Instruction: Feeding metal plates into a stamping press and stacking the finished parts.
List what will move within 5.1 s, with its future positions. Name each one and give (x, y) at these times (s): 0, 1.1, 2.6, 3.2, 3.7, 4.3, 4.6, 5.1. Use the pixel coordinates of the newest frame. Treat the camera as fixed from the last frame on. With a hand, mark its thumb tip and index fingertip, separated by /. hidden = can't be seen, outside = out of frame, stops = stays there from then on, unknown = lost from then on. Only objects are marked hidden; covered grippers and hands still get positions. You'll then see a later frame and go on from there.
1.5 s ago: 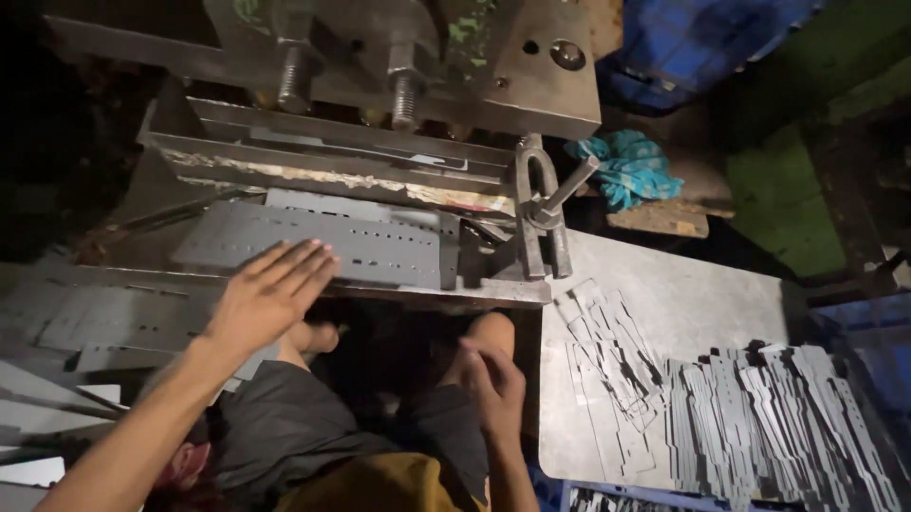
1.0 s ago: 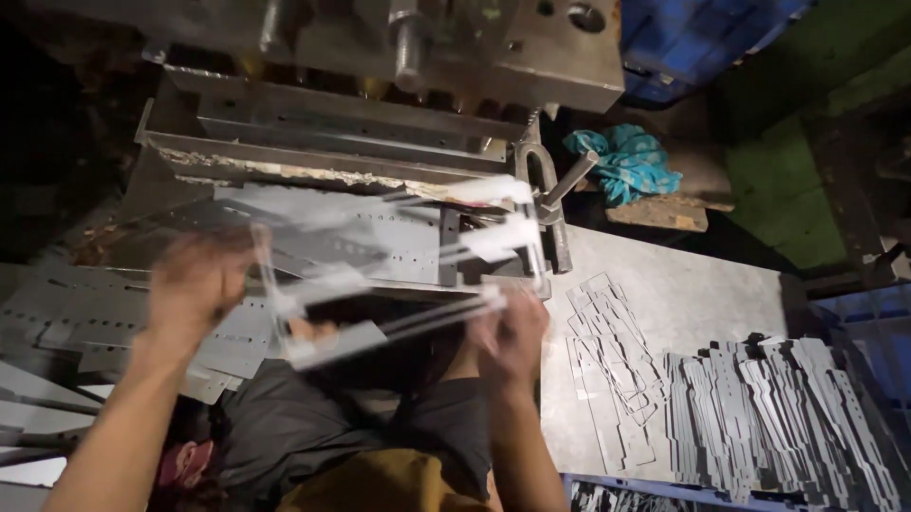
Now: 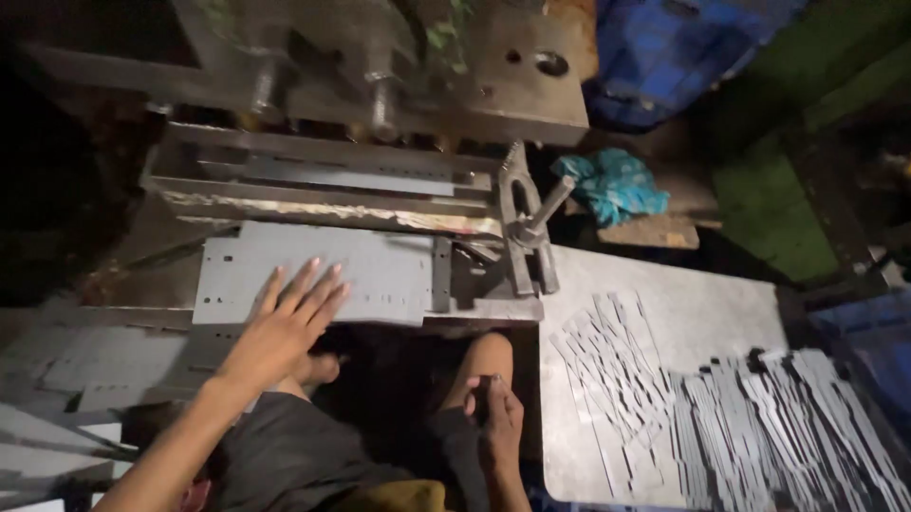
grey perforated metal plate: (349, 176) (405, 331) (342, 150) (343, 161) (379, 229) (610, 361) hidden hidden
grey perforated metal plate: (327, 273) (339, 150) (385, 292) (398, 384) (282, 206) (348, 154) (348, 154) (399, 259)
grey perforated metal plate: hidden (320, 252) (320, 252) (320, 252) (315, 260) (312, 267) (270, 247) (227, 229)
left hand: (330, 350)/(341, 273) (313, 169)/(328, 172) (311, 181)/(325, 168) (361, 328)/(398, 326) (233, 225)/(254, 195) (327, 346)/(353, 276) (273, 287)/(300, 256) (224, 272)/(221, 267)
right hand: (496, 374)/(470, 377) (480, 352)/(464, 386) (460, 313)/(451, 323) (450, 315)/(436, 323) (443, 251)/(440, 256) (553, 411)/(544, 398) (431, 278)/(423, 261) (483, 291)/(474, 309)

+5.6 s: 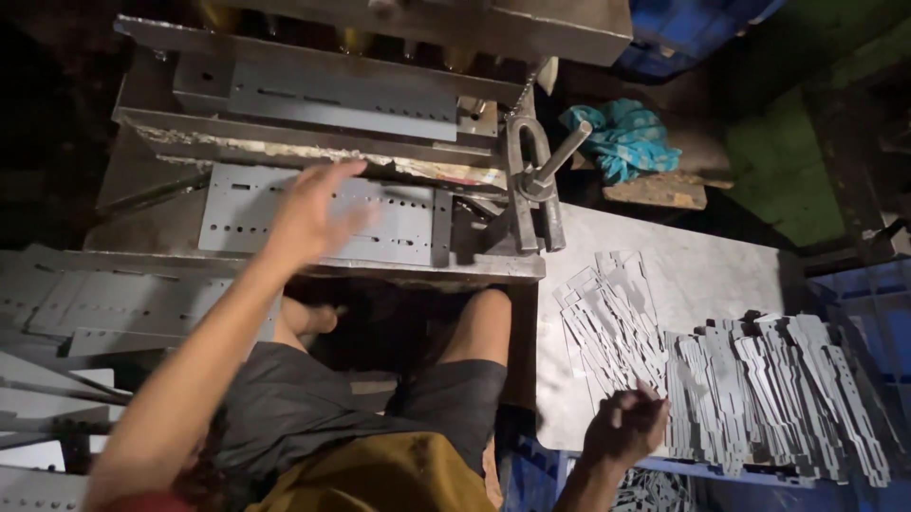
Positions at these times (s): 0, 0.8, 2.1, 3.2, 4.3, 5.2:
grey perforated metal plate: (344, 102) (344, 102) (318, 277) (333, 96) (333, 96) hidden
grey perforated metal plate: (316, 216) (252, 248) (347, 106) (409, 320) (340, 103) (618, 330)
grey perforated metal plate: hidden (319, 183) (319, 183) (319, 183) (338, 209) (311, 170)
left hand: (362, 213)/(352, 168) (210, 275)/(212, 282) (276, 288)/(303, 253) (353, 292)/(389, 270) (344, 302)/(360, 229) (258, 203)/(257, 179)
right hand: (666, 405)/(638, 392) (433, 173)/(412, 169) (420, 152)/(403, 146) (444, 235)/(436, 247) (581, 380)/(572, 366) (661, 395)/(640, 391)

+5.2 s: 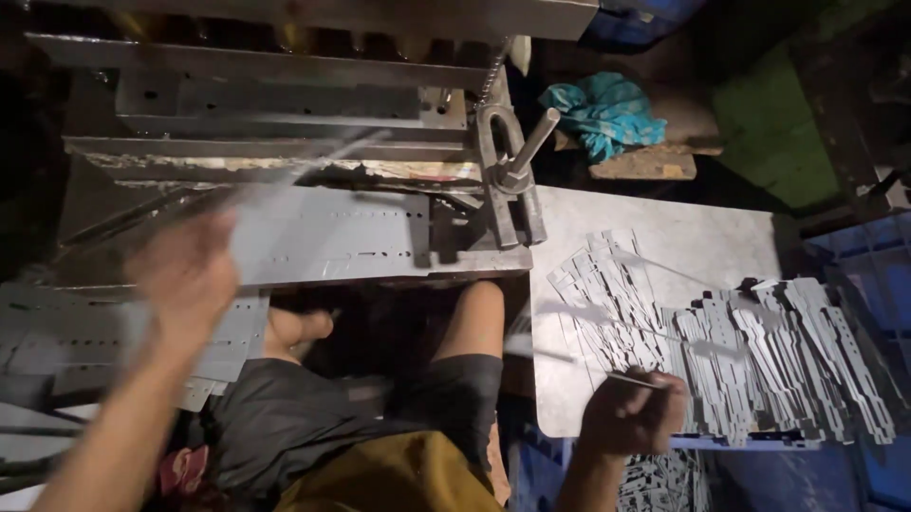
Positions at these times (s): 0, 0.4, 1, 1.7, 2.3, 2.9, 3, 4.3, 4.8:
grey perforated metal plate: (278, 192) (284, 158) (324, 111) (324, 111) (342, 331) (402, 360) (384, 349) (315, 114) (321, 119)
grey perforated metal plate: (335, 235) (335, 235) (320, 230) (214, 225) (287, 105) (315, 106) (315, 106) (414, 337) (232, 230)
left hand: (234, 227)/(230, 203) (274, 199)/(279, 189) (349, 286)/(361, 245) (220, 276)/(205, 264) (279, 126)/(299, 137) (356, 337)/(395, 310) (328, 333)/(367, 300) (385, 311)/(421, 299) (195, 276)/(199, 230)
right hand: (659, 389)/(639, 387) (510, 355)/(504, 347) (477, 337)/(471, 329) (436, 296)/(430, 289) (456, 323)/(441, 329) (451, 279)/(438, 288) (440, 272)/(427, 283) (483, 306)/(470, 305) (403, 127)/(379, 139)

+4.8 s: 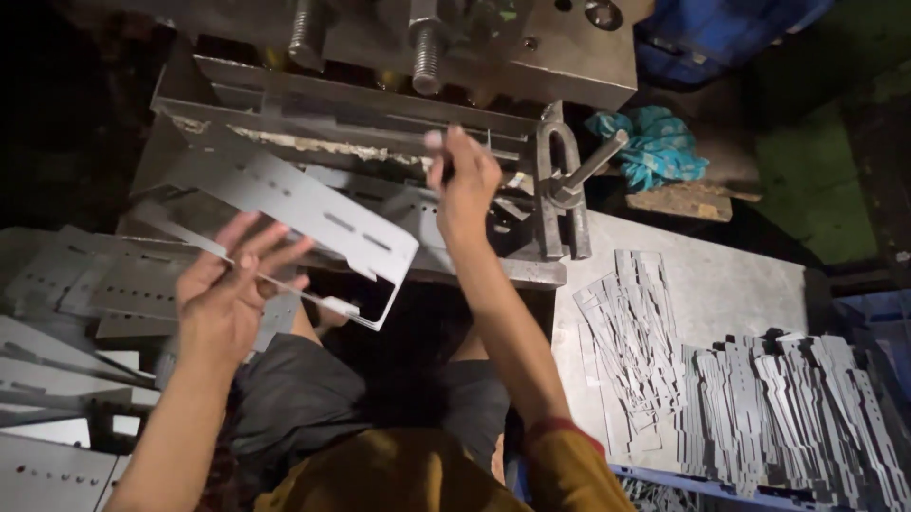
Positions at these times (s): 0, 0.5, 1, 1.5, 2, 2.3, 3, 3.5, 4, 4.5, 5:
grey perforated metal plate: (382, 125) (625, 361) (627, 348) hidden hidden hidden hidden hidden hidden hidden hidden
grey perforated metal plate: (285, 220) (367, 113) (364, 120) (375, 118) (624, 335) (622, 360) hidden hidden hidden hidden hidden
grey perforated metal plate: (399, 213) (399, 213) (371, 249) (315, 217) (331, 200) (304, 180) (359, 111) (359, 111) (359, 111) (359, 111) (369, 273)
grey perforated metal plate: hidden hidden hidden hidden (352, 252) (352, 252) (320, 239) (285, 226) (336, 273) (268, 255) (309, 140)
left hand: (250, 260)/(257, 217) (371, 107)/(391, 140) (354, 310)/(378, 238) (347, 303)/(342, 230) (267, 230)/(275, 207) (273, 207)/(269, 199) (326, 301)/(338, 234) (280, 273)/(280, 262) (298, 274)/(316, 268) (252, 293)/(268, 278) (289, 174)/(309, 184)
right hand: (454, 140)/(430, 149) (654, 412)/(645, 413) (552, 380)/(546, 370) (452, 149)/(437, 144) (643, 407)/(635, 408) (552, 390)/(552, 372) (476, 346)/(470, 335) (454, 351)/(448, 341) (459, 347)/(452, 338) (430, 279)/(423, 269) (466, 283)/(456, 297)

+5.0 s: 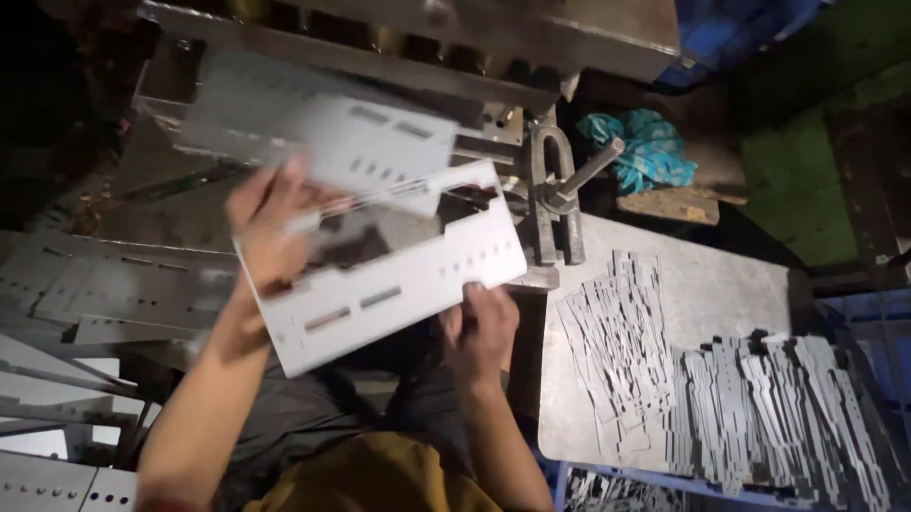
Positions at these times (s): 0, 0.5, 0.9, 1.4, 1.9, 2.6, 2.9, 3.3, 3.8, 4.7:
grey perforated metal plate: (382, 270) (408, 339) (396, 346) (417, 349) (413, 329) (375, 107) (379, 102) (379, 102) (407, 259) (598, 339)
grey perforated metal plate: (320, 131) (363, 107) (373, 102) (374, 108) (374, 108) (394, 276) (422, 335) (403, 322) (363, 110) (379, 102)
left hand: (294, 165)/(314, 175) (338, 114)/(357, 135) (354, 110)/(374, 135) (419, 213)/(443, 237) (363, 329)/(394, 296) (338, 133)/(355, 127) (394, 164)/(417, 189) (346, 307)/(376, 277) (315, 125)/(335, 116) (313, 366)/(309, 350)
right hand: (474, 280)/(463, 293) (484, 352)/(471, 362) (477, 353)/(464, 363) (503, 347)/(486, 336) (474, 278)/(463, 279) (480, 300)/(472, 306) (515, 342)/(503, 346) (435, 226)/(426, 224) (512, 293)/(519, 294) (431, 253)/(423, 244)

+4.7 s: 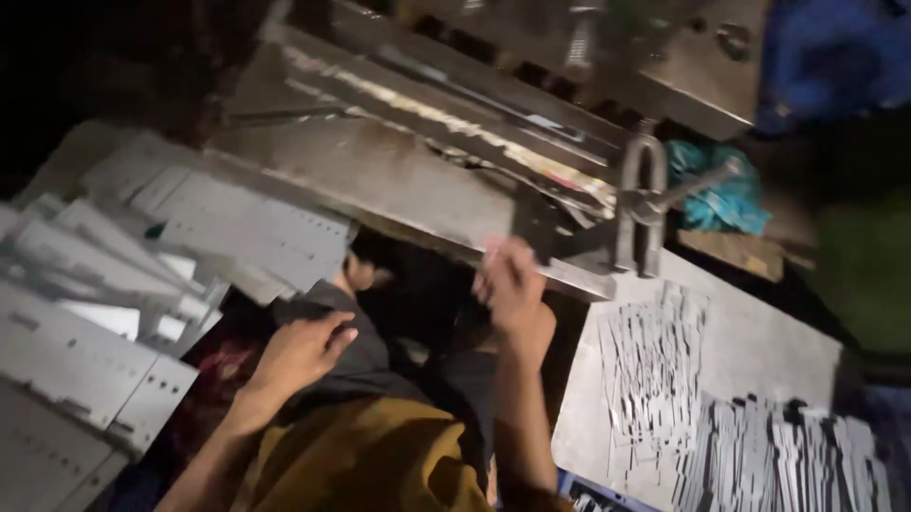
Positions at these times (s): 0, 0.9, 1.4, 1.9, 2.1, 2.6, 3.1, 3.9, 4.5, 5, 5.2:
grey perforated metal plate: (484, 97) (482, 84) (633, 322) (653, 350) hidden hidden hidden hidden hidden hidden hidden
stack of grey metal plates: (242, 230) (209, 216) (256, 236) (301, 255) (302, 257) (311, 263) (268, 249) (336, 301) (324, 319) (301, 200) (361, 81)
left hand: (354, 334)/(351, 318) (233, 244)/(245, 248) unknown
right hand: (496, 253)/(489, 242) (542, 129)/(524, 145) (650, 399)/(627, 386) (575, 334)/(568, 326) (488, 313)/(481, 306) (392, 272)/(393, 263) (360, 259)/(358, 252) (426, 310)/(416, 294) (343, 324)/(348, 310) (374, 282)/(376, 259) (401, 188)/(405, 174)

